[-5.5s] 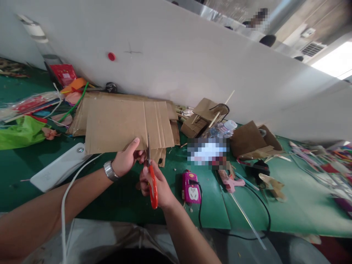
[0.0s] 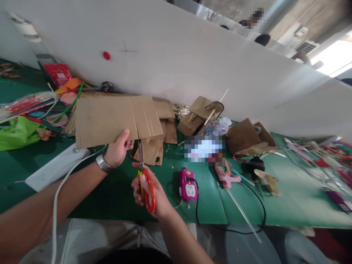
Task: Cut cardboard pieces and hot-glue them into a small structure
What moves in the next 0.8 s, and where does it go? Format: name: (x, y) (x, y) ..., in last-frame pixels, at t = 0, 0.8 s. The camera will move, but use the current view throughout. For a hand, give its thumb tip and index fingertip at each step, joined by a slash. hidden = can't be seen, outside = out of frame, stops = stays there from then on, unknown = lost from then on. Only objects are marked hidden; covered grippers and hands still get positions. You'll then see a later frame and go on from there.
right hand: (140, 173)/(133, 165) (147, 168)/(139, 165)

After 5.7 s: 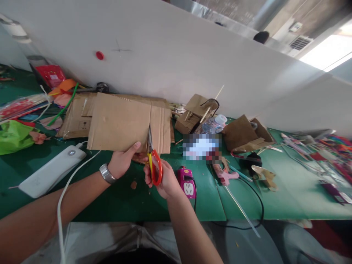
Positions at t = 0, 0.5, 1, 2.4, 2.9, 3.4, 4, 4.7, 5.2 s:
brown cardboard sheet: (128, 125) (119, 116) (127, 117) (126, 123) (142, 146) (135, 130) (116, 118) (124, 123) (124, 126)
red and yellow scissors: (152, 154) (149, 159) (155, 156) (152, 162) (168, 163) (163, 161) (149, 181) (148, 174) (152, 172)
left hand: (141, 143)/(140, 147) (133, 135)/(131, 132) (139, 141)/(136, 149) (128, 129)/(134, 136) (108, 128)/(139, 136) (117, 133)/(121, 128) (130, 131)/(128, 133) (137, 140)/(135, 140) (132, 137)/(134, 144)
right hand: (152, 154)/(146, 162) (151, 158)/(141, 168) (157, 157)/(147, 164) (150, 167)/(151, 170) (168, 165)/(167, 160) (166, 168)/(165, 161) (146, 187)/(142, 188) (148, 176)/(139, 178) (150, 174)/(144, 178)

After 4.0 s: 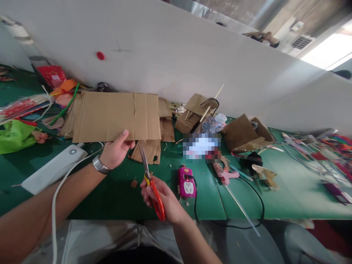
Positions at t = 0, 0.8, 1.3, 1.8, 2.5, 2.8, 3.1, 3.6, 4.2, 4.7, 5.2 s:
brown cardboard sheet: (117, 117) (125, 122) (124, 125) (123, 125) (123, 125) (122, 126) (121, 126) (121, 125) (124, 127) stops
red and yellow scissors: (149, 180) (148, 173) (152, 171) (150, 171) (151, 169) (150, 169) (150, 169) (150, 169) (152, 168) (153, 164) (152, 165)
left hand: (130, 130)/(128, 132) (137, 139)/(136, 139) (133, 136)/(134, 143) unknown
right hand: (146, 185)/(142, 187) (148, 174)/(139, 176) (150, 173)/(144, 176) (150, 173)/(143, 177) (149, 172)/(144, 175) (149, 172)/(145, 177) (148, 171)/(145, 178) (146, 171)/(145, 181) (150, 168)/(146, 178) (149, 164)/(146, 175) (146, 164)/(147, 176)

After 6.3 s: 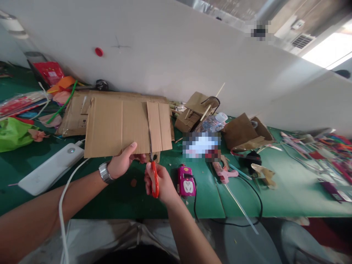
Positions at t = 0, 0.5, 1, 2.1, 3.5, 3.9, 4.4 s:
brown cardboard sheet: (122, 128) (118, 126) (111, 123) (103, 133) stops
narrow cardboard offcut: hidden (155, 125) (166, 140) stops
left hand: (138, 142)/(141, 151) (137, 140)/(141, 149) (132, 135)/(135, 142) (139, 137)/(143, 137) (140, 138)/(143, 145) (147, 150)/(144, 159) (116, 113)/(118, 122)
right hand: (147, 161)/(146, 174) (147, 161)/(143, 172) (151, 162)/(149, 175) (149, 171)/(155, 163) (150, 171)/(158, 159) (152, 170)/(159, 161) (146, 165)/(153, 154)

